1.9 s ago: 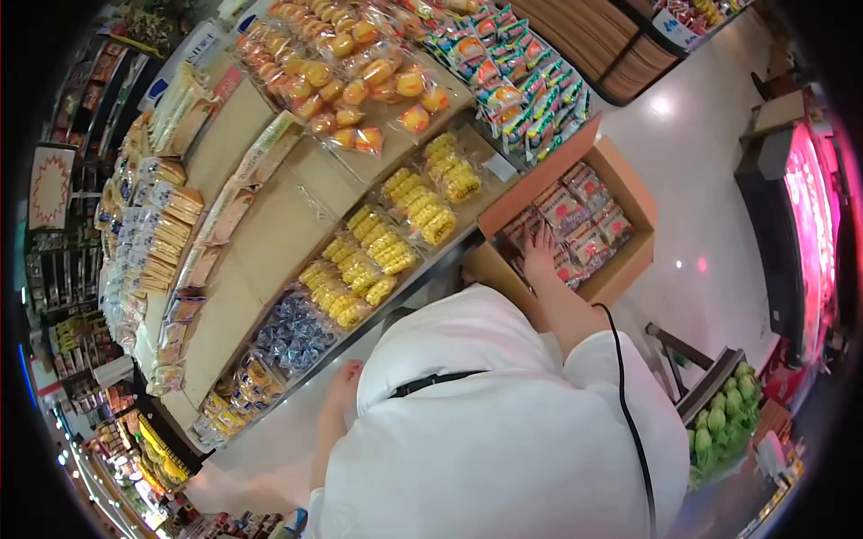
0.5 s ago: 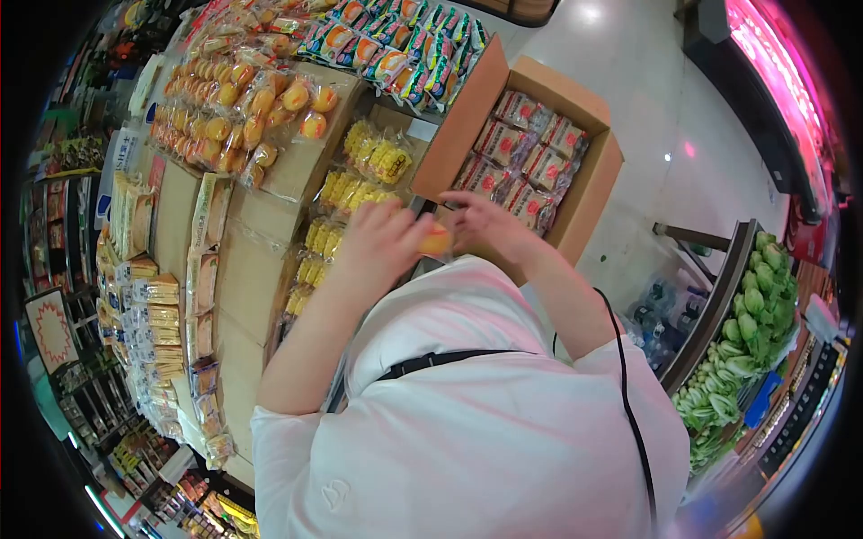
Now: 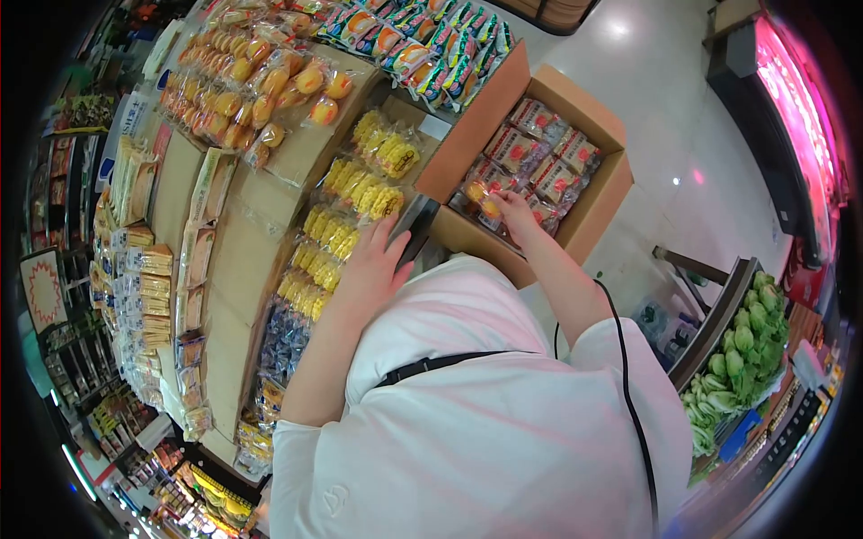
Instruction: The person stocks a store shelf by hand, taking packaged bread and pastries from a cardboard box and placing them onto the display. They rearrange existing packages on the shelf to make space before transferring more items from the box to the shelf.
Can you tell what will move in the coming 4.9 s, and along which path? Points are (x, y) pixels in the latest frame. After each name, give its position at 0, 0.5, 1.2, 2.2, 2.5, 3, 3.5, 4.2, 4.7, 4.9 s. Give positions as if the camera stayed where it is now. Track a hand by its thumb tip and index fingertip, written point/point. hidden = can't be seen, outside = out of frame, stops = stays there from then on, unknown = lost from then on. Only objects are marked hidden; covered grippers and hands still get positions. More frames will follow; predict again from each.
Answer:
clear pack of round buns: (483, 199) (471, 209) (466, 206) (473, 212) stops
clear pack of round buns: (332, 98) (332, 98) (332, 98) (335, 92) (354, 122) (500, 205) (506, 232) (511, 238) stops
left hand: (409, 264)/(406, 234) (404, 276)/(401, 248) (398, 279)/(393, 252) (336, 108)/(343, 72) (350, 128)/(339, 107) (444, 250)/(452, 221) (415, 269)/(420, 251) (421, 269)/(425, 254) (413, 270)/(417, 257) (356, 227)/(357, 212)
right hand: (490, 196)/(489, 195) (476, 215)/(481, 203) (476, 211)/(478, 208) (552, 240)/(552, 241) (545, 222)/(535, 220) (495, 200)/(499, 181) (505, 234)/(510, 223) (543, 217)/(545, 218) (536, 213)/(535, 217) (517, 219)/(513, 225)

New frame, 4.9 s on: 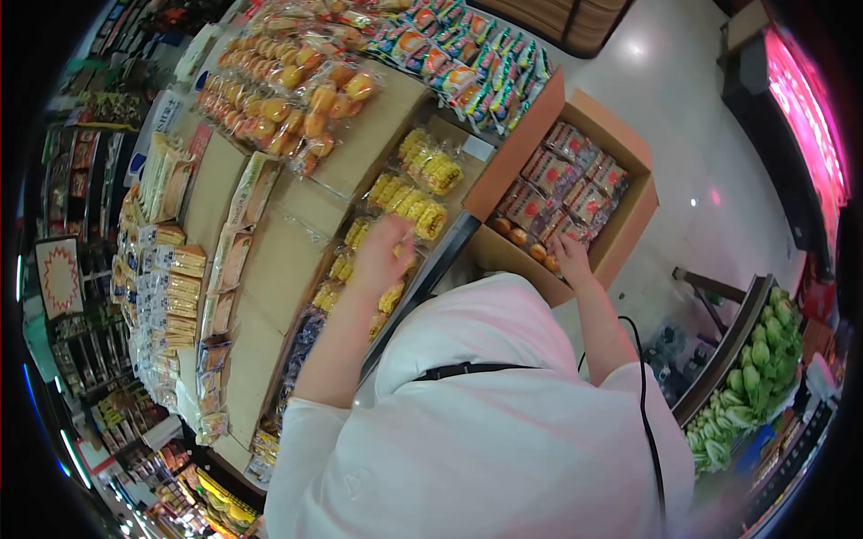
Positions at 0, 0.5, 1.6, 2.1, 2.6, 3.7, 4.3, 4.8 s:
clear pack of round buns: (320, 110) (316, 110) (580, 263) stops
clear pack of round buns: (353, 93) (353, 93) (353, 93) (353, 93) (353, 93) (353, 93) (353, 93) (380, 111)
left hand: (410, 239)/(411, 225) (323, 119)/(306, 120) (504, 275)/(510, 249) (485, 280)/(491, 255) (486, 281)/(492, 256) (462, 297)/(462, 275) (399, 293)/(399, 284) (382, 130)/(366, 106)
right hand: (555, 239)/(550, 244) (574, 250)/(567, 255) (580, 257)/(590, 244) (586, 265)/(590, 256) (583, 259)/(581, 259) (480, 272)/(484, 270) (501, 281)/(502, 279) (536, 285)/(537, 285)

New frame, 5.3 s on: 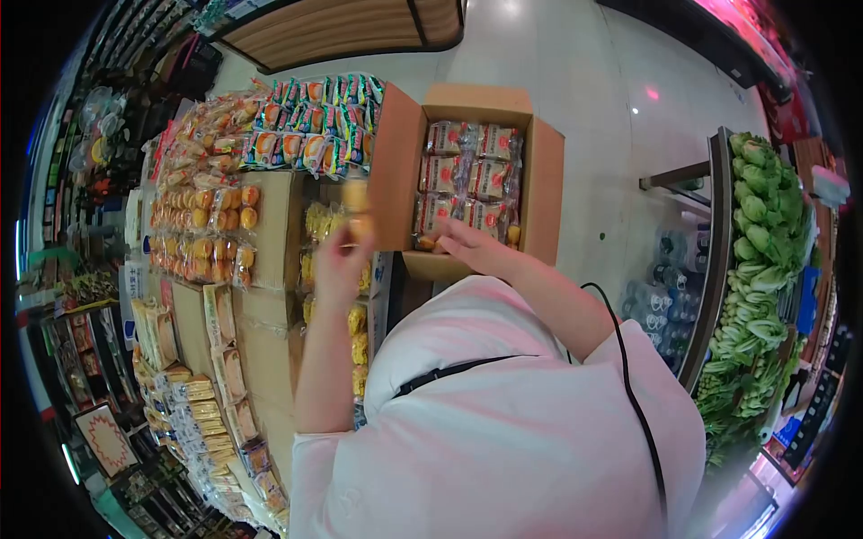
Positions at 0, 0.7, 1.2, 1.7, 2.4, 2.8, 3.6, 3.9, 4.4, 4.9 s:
clear pack of round buns: (357, 210) (512, 198) (519, 201) stops
clear pack of round buns: (244, 265) (244, 265) (244, 265) (244, 265) (244, 265) (244, 265) (244, 265) (244, 265) (245, 264) (254, 285)
left hand: (372, 238)/(362, 220) (409, 284)/(404, 264) (392, 287)/(386, 270) (391, 288)/(385, 272) (374, 321)/(368, 308) (377, 380)/(381, 372) (417, 434)/(422, 425) (374, 407)/(374, 396) (255, 280)/(231, 271) (259, 297)/(247, 299)
right hand: (441, 240)/(435, 234) (501, 193)/(508, 168) (518, 192)/(517, 181) (517, 199)/(516, 188) (507, 206)/(508, 193) (409, 344)/(412, 335) (460, 386)/(460, 377) (472, 361)/(473, 355) (484, 289)/(483, 286) (460, 269)/(457, 264)

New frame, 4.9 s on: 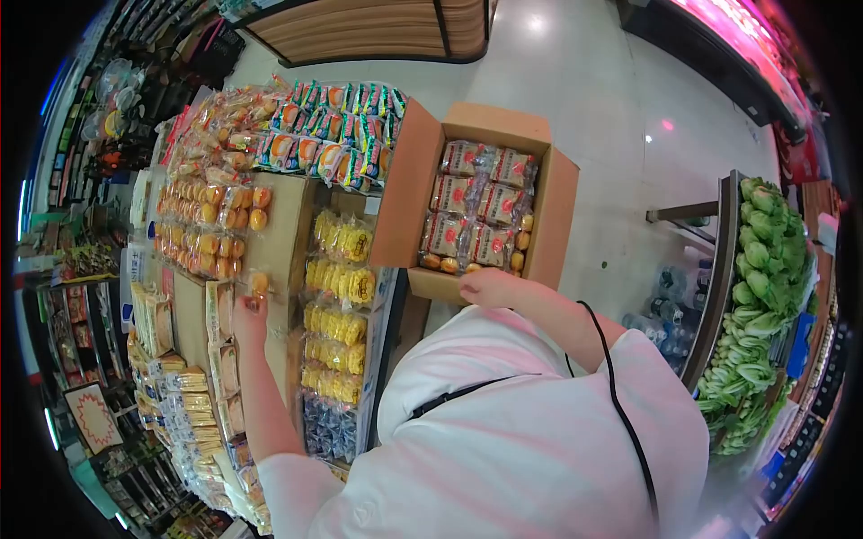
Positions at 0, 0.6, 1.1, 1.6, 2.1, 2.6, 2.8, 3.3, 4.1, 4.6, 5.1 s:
clear pack of round buns: (258, 287) (425, 294) (535, 182) (531, 187) (529, 186) (524, 188) (521, 196) stops
triangular packaged sandwich: hidden hidden hidden hidden hidden hidden hidden (206, 444) (206, 444) (207, 446) (255, 477)
left hand: (262, 300)/(249, 300) (409, 294)/(415, 281) (394, 313)/(398, 302) (387, 322)/(385, 311) (391, 324)/(391, 315) (397, 327)/(396, 316) (394, 333)/(393, 323) (382, 358)/(382, 351) (264, 464)/(261, 459) (199, 451)/(199, 445) (244, 474)/(243, 466)
right hand: (464, 295)/(462, 289) (445, 302)/(416, 273) (529, 181)/(530, 177) (528, 189)/(529, 179) (527, 188)/(530, 187) (526, 202)/(527, 200) (525, 214)/(525, 209) (495, 249)/(500, 233) (331, 457)/(325, 452) (341, 473)/(337, 467) (299, 490)/(272, 481)

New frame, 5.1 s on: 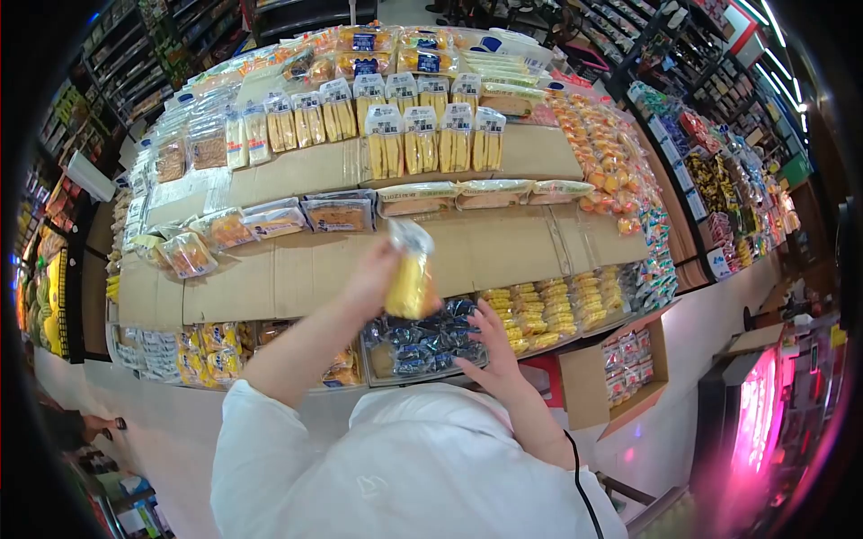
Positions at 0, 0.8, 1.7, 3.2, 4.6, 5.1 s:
triangular packaged sandwich: (411, 271) (482, 349) (528, 358) (623, 406) stops
triangular packaged sandwich: (384, 140) (386, 141) (496, 355) (659, 357) (626, 399) (629, 399)
left hand: (404, 247)/(410, 242) (385, 145)/(376, 137) (486, 335)/(502, 344) (648, 350)/(645, 350) (605, 362)/(605, 363) (602, 367)/(600, 369)
right hand: (459, 359)/(472, 315) (472, 390)/(487, 359) (521, 383)/(532, 362) (651, 373)/(644, 362) (621, 408)/(616, 396) (617, 407)/(613, 396)

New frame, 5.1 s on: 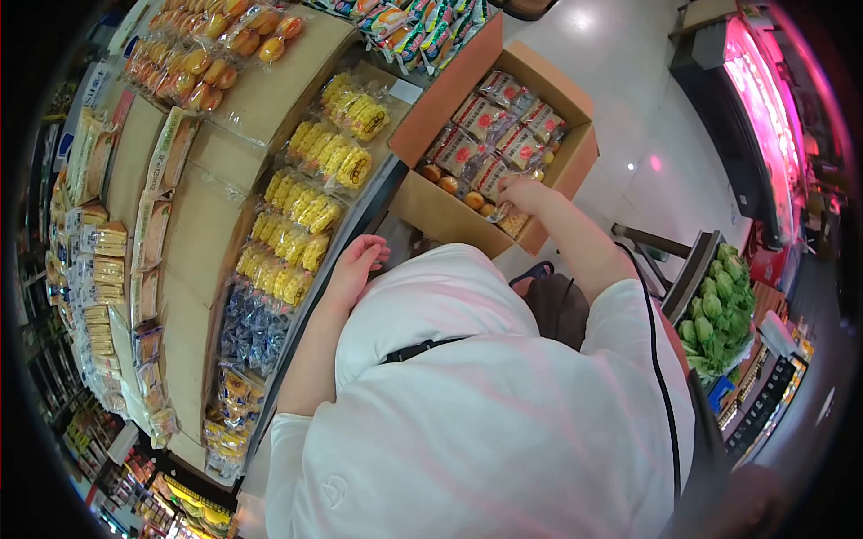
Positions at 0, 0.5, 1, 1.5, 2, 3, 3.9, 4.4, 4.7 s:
triangular packaged sandwich: (102, 288) (102, 288) (102, 288) (102, 288) (104, 290) (266, 362) (364, 289) (492, 187) (503, 193)
triangular packaged sandwich: (100, 268) (100, 268) (100, 268) (100, 268) (100, 268) (100, 268) (184, 328) (293, 275) (313, 251)
left hand: (378, 247)/(386, 243) (374, 252)/(381, 249) (303, 303)/(311, 295) (136, 343)/(133, 333) (99, 297)/(98, 289) (106, 299)/(99, 300) (178, 339)/(178, 312) (295, 289)/(285, 263) (314, 265)/(304, 243)
right hand: (516, 215)/(500, 203) (511, 224)/(505, 197) (344, 298)/(341, 287) (282, 360)/(277, 351) (278, 364)/(276, 357) (271, 383)/(262, 359) (367, 315)/(364, 295) (479, 196)/(490, 185) (485, 204)/(495, 191)

